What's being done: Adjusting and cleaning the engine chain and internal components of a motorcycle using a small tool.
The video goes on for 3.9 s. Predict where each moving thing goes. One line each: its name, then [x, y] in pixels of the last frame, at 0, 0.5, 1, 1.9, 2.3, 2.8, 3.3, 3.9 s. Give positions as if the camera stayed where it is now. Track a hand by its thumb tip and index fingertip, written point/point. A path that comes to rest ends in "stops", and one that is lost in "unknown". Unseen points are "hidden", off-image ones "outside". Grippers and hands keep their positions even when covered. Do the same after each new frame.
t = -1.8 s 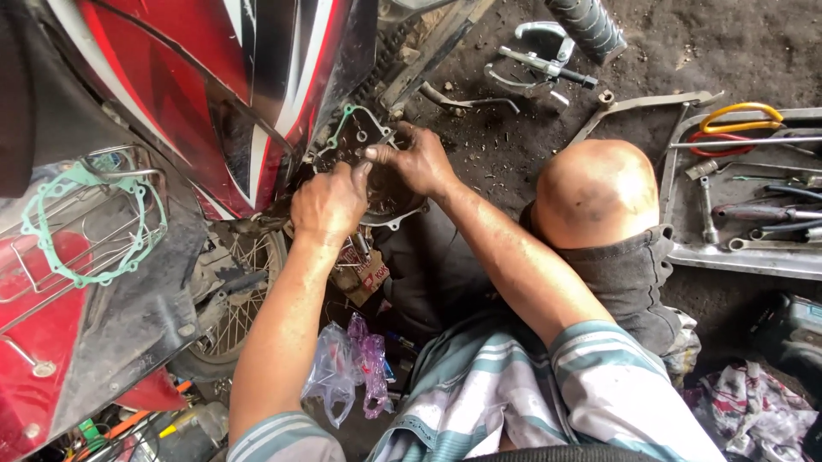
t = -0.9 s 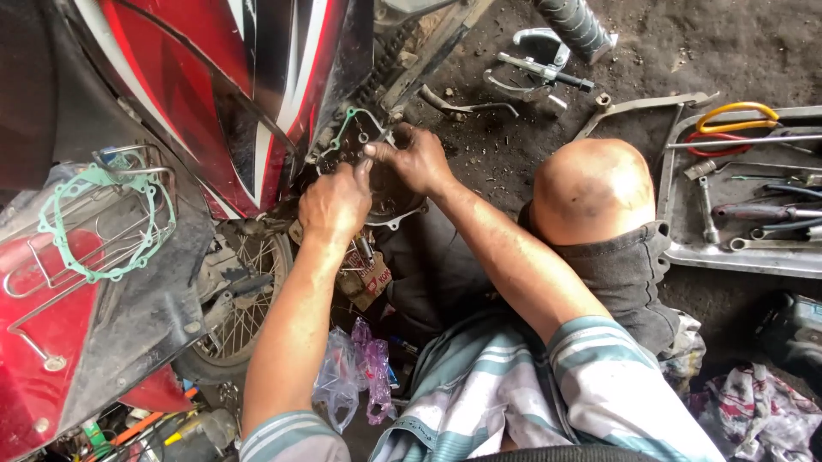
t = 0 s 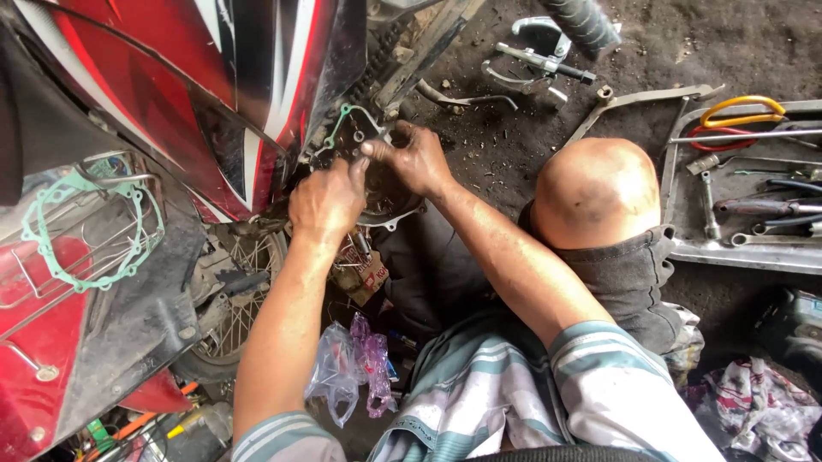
yellow-handled scraping knife: [367, 154] [364, 151] [362, 158] [343, 217] [357, 203] [368, 192] stops
metal engine side cover: [370, 167] [367, 168] [364, 168] [359, 192] [356, 204] [347, 209] stops
left hand: [356, 169]/[346, 185] [356, 163]/[345, 181] [355, 170]/[342, 188] [343, 240]/[340, 216] [356, 219]/[356, 215] [370, 206]/[361, 216] [369, 199]/[363, 212] [364, 204]/[363, 213]
right hand: [358, 144]/[382, 146] [366, 137]/[387, 146] [365, 151]/[386, 144] [368, 179]/[382, 132] [372, 198]/[362, 144] [356, 190]/[347, 138] [351, 177]/[351, 143] [354, 178]/[357, 135]

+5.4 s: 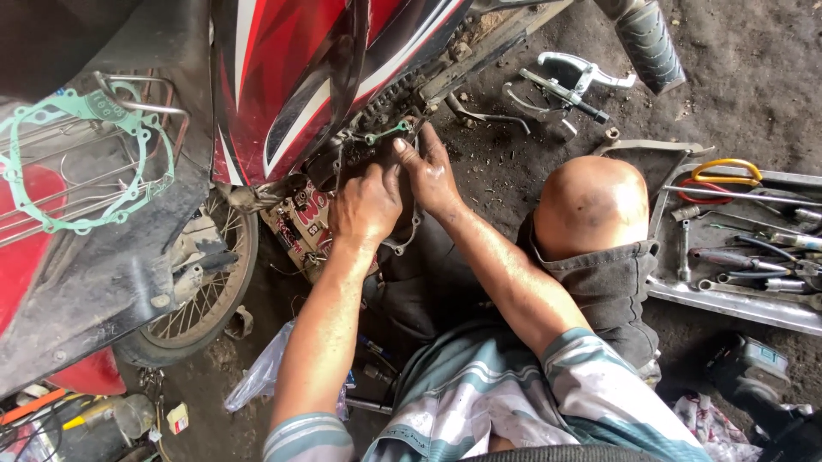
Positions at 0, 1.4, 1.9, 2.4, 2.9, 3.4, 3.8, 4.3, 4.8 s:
left hand: [393, 169]/[387, 188] [394, 172]/[385, 191] [402, 169]/[403, 193] [387, 183]/[380, 187] [388, 181]/[379, 199] [392, 178]/[383, 195] [388, 173]/[378, 190] [389, 177]/[387, 193] [384, 171]/[397, 190]

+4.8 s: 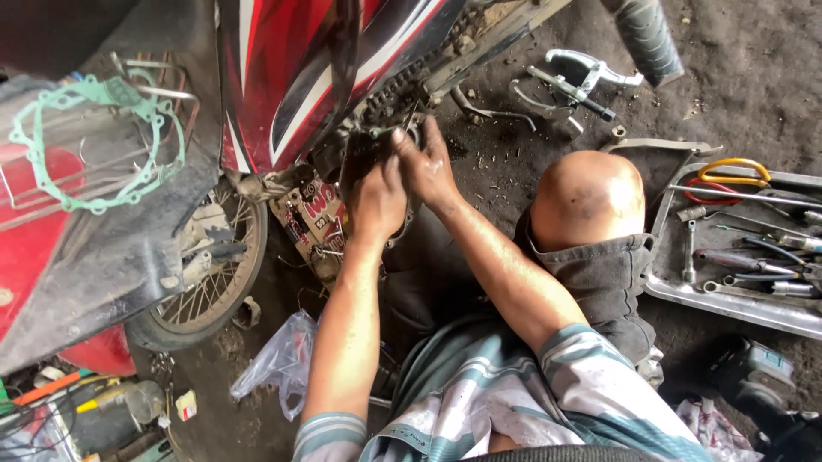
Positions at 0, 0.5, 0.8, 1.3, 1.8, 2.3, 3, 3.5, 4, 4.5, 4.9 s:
yellow-handled scraping knife: [398, 149] [397, 152] [402, 147] [387, 160] [393, 158] [394, 154] [395, 153] [397, 162] [391, 174] [393, 169] [397, 162]
left hand: [390, 158]/[403, 179] [398, 164]/[396, 181] [401, 166]/[397, 185] [392, 173]/[387, 185] [394, 170]/[387, 189] [390, 162]/[398, 177] [395, 168]/[390, 187] [395, 174]/[401, 186] [396, 181]/[390, 198] [394, 179]/[386, 203] [400, 174]/[401, 195]
right hand: [403, 135]/[410, 127] [397, 138]/[401, 128] [398, 128]/[402, 124] [388, 153]/[408, 110] [405, 149]/[415, 130] [395, 141]/[409, 124] [399, 141]/[400, 129] [391, 147]/[405, 126] [389, 162]/[397, 125] [390, 153]/[393, 137] [398, 149]/[399, 136]

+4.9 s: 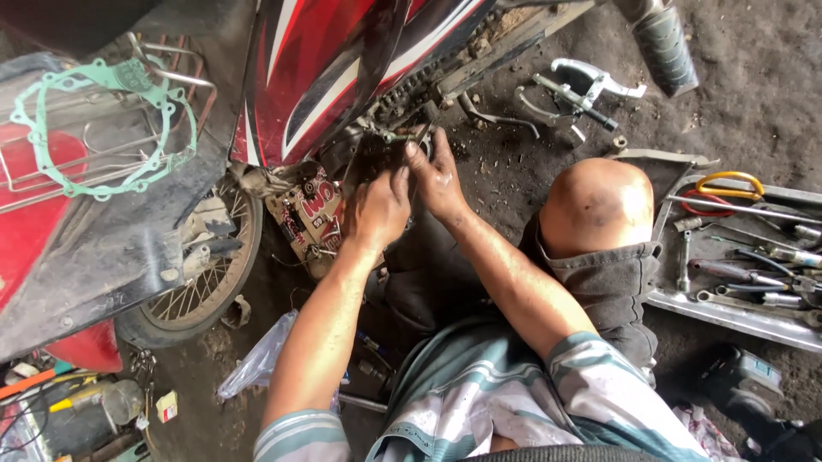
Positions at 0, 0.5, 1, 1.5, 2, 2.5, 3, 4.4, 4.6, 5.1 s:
yellow-handled scraping knife: [407, 162] [408, 163] [407, 160] [412, 151] [426, 140] [402, 143] [384, 173] [414, 170] [416, 163] [415, 142]
left hand: [410, 173]/[408, 194] [408, 171]/[405, 194] [410, 171]/[406, 187] [410, 164]/[410, 182] [421, 150]/[421, 180] [394, 150]/[407, 180] [379, 187]/[375, 195] [403, 186]/[401, 204] [411, 186]/[407, 201] [407, 174]/[403, 193]
right hand: [409, 149]/[410, 136] [409, 150]/[409, 136] [410, 148]/[410, 126] [414, 144]/[405, 140] [451, 118]/[424, 123] [441, 136]/[428, 127] [406, 165]/[413, 119] [408, 159]/[419, 135] [402, 152]/[412, 132] [407, 143]/[412, 136]

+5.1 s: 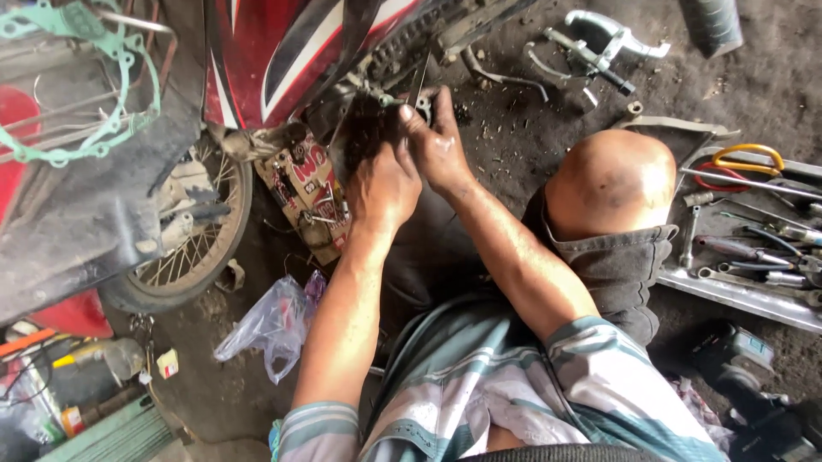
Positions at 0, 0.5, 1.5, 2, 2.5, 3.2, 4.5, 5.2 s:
yellow-handled scraping knife: [411, 108] [402, 133] [403, 135] [407, 133] [409, 135] [405, 136] [407, 144] [374, 137]
metal engine side cover: [383, 136] [382, 139] [383, 144] [381, 145] [385, 146] [382, 147] [375, 153] [381, 154]
left hand: [402, 144]/[398, 164] [395, 160]/[384, 178] [400, 165]/[384, 187] [407, 161]/[391, 188] [404, 161]/[397, 186] [395, 160]/[395, 181] [401, 161]/[397, 185] [387, 162]/[372, 164]
right hand: [403, 108]/[408, 100] [392, 138]/[405, 106] [393, 131]/[415, 103] [397, 126]/[413, 105] [402, 122]/[419, 106] [389, 133]/[407, 103] [435, 97]/[426, 112] [423, 78]/[426, 104]

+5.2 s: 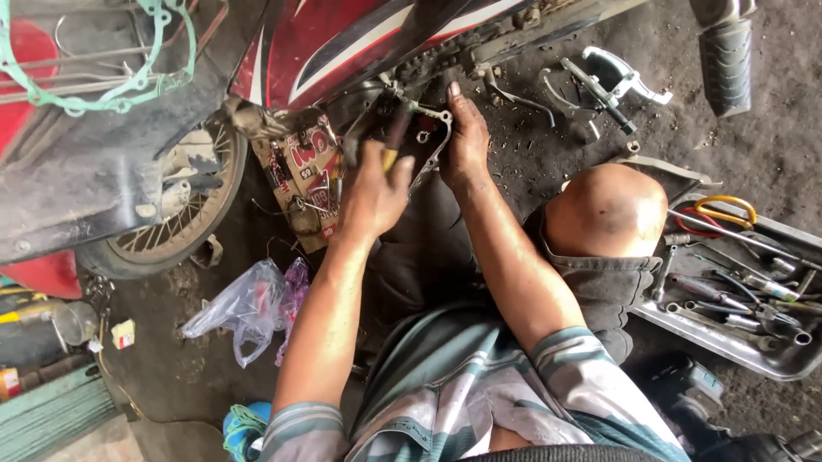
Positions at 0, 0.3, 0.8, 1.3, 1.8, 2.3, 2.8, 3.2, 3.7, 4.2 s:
yellow-handled scraping knife: [396, 133] [391, 132] [366, 156] [363, 157] [342, 134] [352, 142] [393, 148] [413, 152] stops
left hand: [405, 160]/[389, 159] [385, 160]/[380, 168] [361, 187]/[352, 196] [361, 191]/[354, 198] [339, 166]/[335, 164] [352, 174]/[346, 181] [390, 184]/[379, 179] [408, 175]/[395, 185] [407, 168]/[393, 182] [408, 165]/[396, 184]
right hand: [454, 86]/[452, 111] [483, 92]/[459, 98] [416, 116]/[433, 101] [489, 79]/[478, 77] [420, 128]/[432, 102] [425, 110]/[427, 113] [476, 114]/[475, 108] [428, 133]/[445, 108] [427, 132]/[438, 116] [420, 125]/[437, 117]

